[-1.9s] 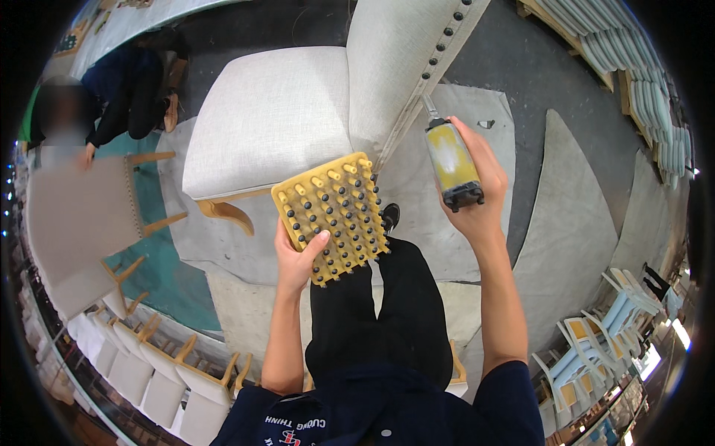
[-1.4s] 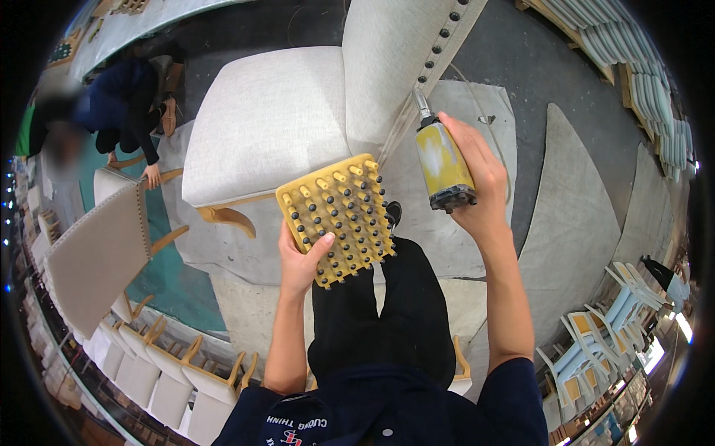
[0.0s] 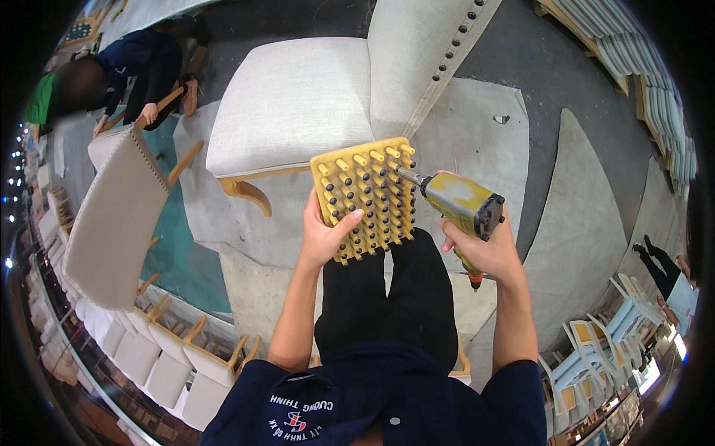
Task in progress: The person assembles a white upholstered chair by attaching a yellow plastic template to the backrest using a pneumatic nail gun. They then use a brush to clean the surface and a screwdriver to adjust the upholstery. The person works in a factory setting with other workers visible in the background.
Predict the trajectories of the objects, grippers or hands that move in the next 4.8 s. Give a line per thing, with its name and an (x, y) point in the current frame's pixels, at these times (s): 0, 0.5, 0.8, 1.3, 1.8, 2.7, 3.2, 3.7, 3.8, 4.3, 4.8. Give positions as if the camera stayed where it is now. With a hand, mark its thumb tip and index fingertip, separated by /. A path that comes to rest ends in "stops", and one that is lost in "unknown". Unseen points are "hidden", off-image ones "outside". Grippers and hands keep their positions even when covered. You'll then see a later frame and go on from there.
yellow plastic tack tray: (364, 197) (361, 198) (357, 203) (359, 203) (361, 203) (363, 204) (364, 201) (367, 200) (367, 201) (353, 223) (359, 234)
yellow pneumatic nail gun: (460, 202) (485, 180) (455, 151) (450, 150) (450, 155) (454, 164) (469, 210) (445, 198) (435, 198) (449, 167) (438, 165)
left hand: (361, 211)/(342, 179) (353, 210)/(333, 184) (350, 215)/(330, 190) (352, 215)/(332, 190) (355, 215)/(336, 189) (354, 215)/(337, 191) (358, 212)/(338, 182) (361, 211)/(339, 178) (362, 212)/(341, 180) (343, 239)/(323, 213) (347, 252)/(327, 222)
right hand: (443, 223)/(439, 182) (468, 186)/(481, 142) (451, 152)/(459, 113) (445, 152)/(453, 110) (445, 158)/(455, 115) (450, 171)/(458, 122) (450, 226)/(445, 182) (423, 221)/(419, 181) (418, 222)/(416, 180) (446, 177)/(453, 132) (432, 174)/(442, 126)

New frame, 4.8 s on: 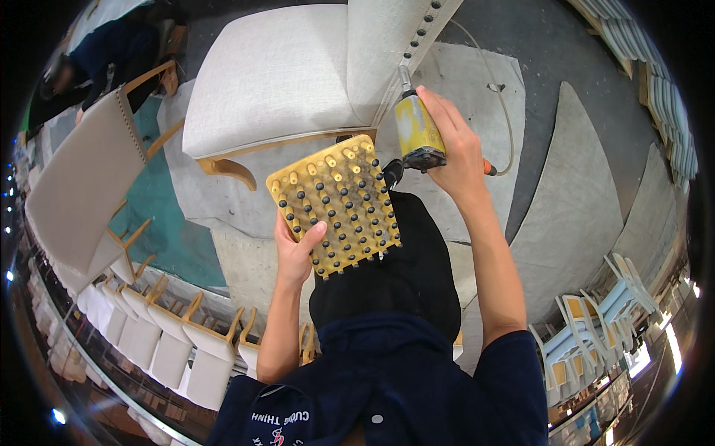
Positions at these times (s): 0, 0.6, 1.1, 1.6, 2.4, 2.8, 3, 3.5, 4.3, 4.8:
yellow plastic tack tray: (335, 205) (330, 203) (328, 215) (340, 250) (368, 262) (325, 244) (312, 251) (295, 229) (279, 140) (281, 69)
yellow pneumatic nail gun: (418, 130) (409, 135) (415, 108) (509, 211) (502, 243) (510, 241) (498, 231) (499, 232) (464, 198) (483, 156)
left hand: (322, 225)/(303, 193) (316, 222)/(298, 190) (312, 233)/(295, 204) (324, 265)/(296, 229) (364, 275)/(332, 225) (305, 259)/(276, 222) (289, 272)/(262, 234) (259, 245)/(245, 208) (248, 148)/(242, 125) (248, 69)/(254, 59)
right hand: (413, 141)/(421, 89) (407, 150)/(411, 90) (414, 121)/(423, 71) (489, 226)/(502, 188) (476, 270)/(479, 246) (488, 254)/(509, 210) (479, 242)/(497, 201) (475, 235)/(504, 200) (447, 199)/(475, 169) (460, 144)/(487, 126)

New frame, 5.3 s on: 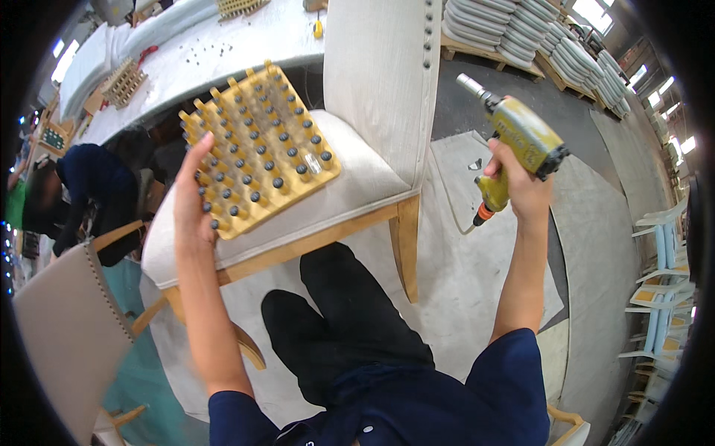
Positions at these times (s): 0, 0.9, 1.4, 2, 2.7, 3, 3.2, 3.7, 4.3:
yellow plastic tack tray: (259, 151) (275, 174) (277, 175) (276, 179) (300, 168) (299, 168) (301, 168) (303, 172) (303, 174)
yellow pneumatic nail gun: (525, 135) (498, 91) (497, 93) (508, 92) (438, 84) (407, 85) (465, 71) (498, 111) (495, 116)
left hand: (209, 140)/(221, 134) (235, 149)/(239, 131) (238, 149)/(242, 133) (237, 154)/(242, 133) (282, 155)/(267, 128) (281, 153)/(268, 126) (279, 149)/(271, 127) stops
right hand: (491, 142)/(497, 122) (481, 115)/(488, 107) (485, 118)/(499, 92) (491, 121)/(497, 84) (432, 131)/(434, 126) (407, 136)/(403, 123) (447, 119)/(445, 110) (480, 137)/(491, 111) (487, 142)/(482, 91)

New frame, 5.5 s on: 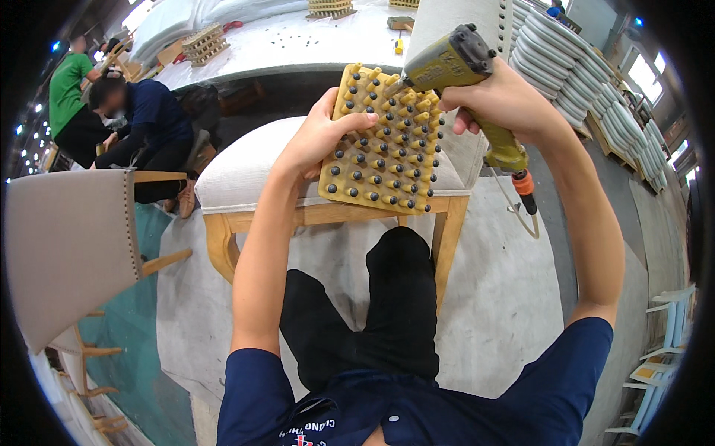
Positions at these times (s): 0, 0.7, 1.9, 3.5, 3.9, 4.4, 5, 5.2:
yellow pneumatic nail gun: (449, 62) (544, 151) (550, 126) (539, 171) (539, 172) (538, 113) (416, 45) (519, 69)
right hand: (439, 99)/(441, 97) (527, 169)/(540, 153) (534, 147)/(539, 141) (523, 185)/(532, 165) (526, 191)/(541, 152) (517, 139)/(521, 138) (406, 87)/(410, 86) (489, 98)/(490, 97)

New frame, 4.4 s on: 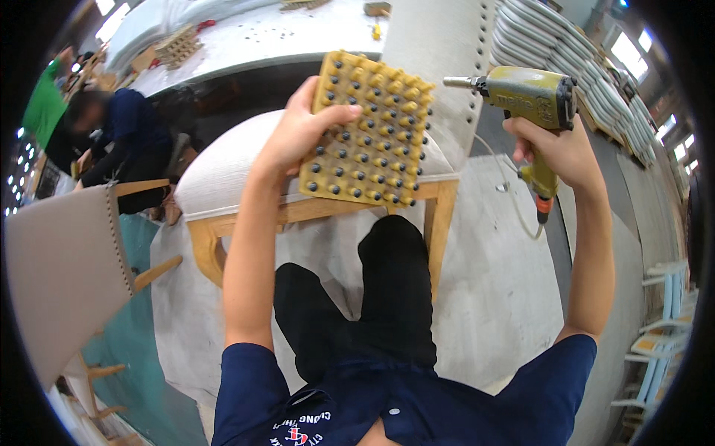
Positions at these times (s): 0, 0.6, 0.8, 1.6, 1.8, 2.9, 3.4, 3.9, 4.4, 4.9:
yellow pneumatic nail gun: (528, 95) (398, 28) (509, 50) (521, 168) (522, 170) (527, 168) (520, 174) (531, 145) (464, 65) (468, 74)
right hand: (508, 122)/(511, 121) (389, 73)/(392, 71) (478, 81)/(479, 79) (506, 182)/(506, 155) (506, 181)/(504, 152) (512, 181)/(511, 147) (512, 187)/(500, 142) (518, 162)/(518, 142) (456, 103)/(451, 99) (454, 108)/(457, 110)

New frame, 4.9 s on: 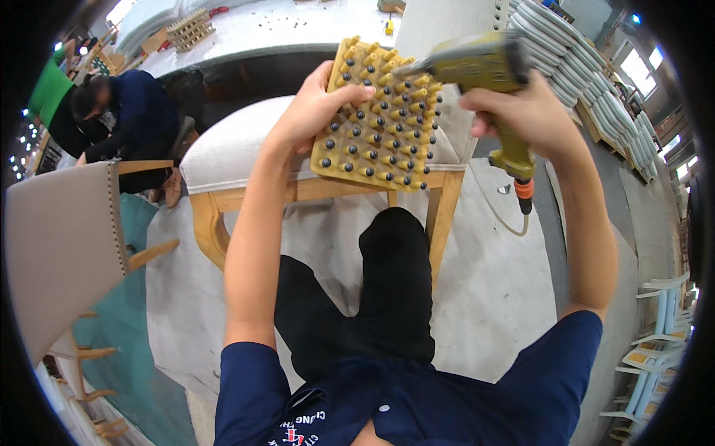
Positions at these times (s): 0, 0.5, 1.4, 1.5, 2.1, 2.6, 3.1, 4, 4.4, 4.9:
yellow pneumatic nail gun: (478, 62) (532, 184) (525, 179) (529, 179) (514, 91) (472, 74) (523, 184) (512, 194) (515, 197) (471, 284)
right hand: (465, 93)/(467, 96) (514, 193)/(517, 166) (516, 191)/(504, 150) (519, 197)/(506, 155) (497, 120)/(495, 116) (458, 108)/(461, 105) (503, 192)/(507, 165) (502, 211)/(498, 165) (507, 212)/(495, 163) (457, 274)/(471, 248)

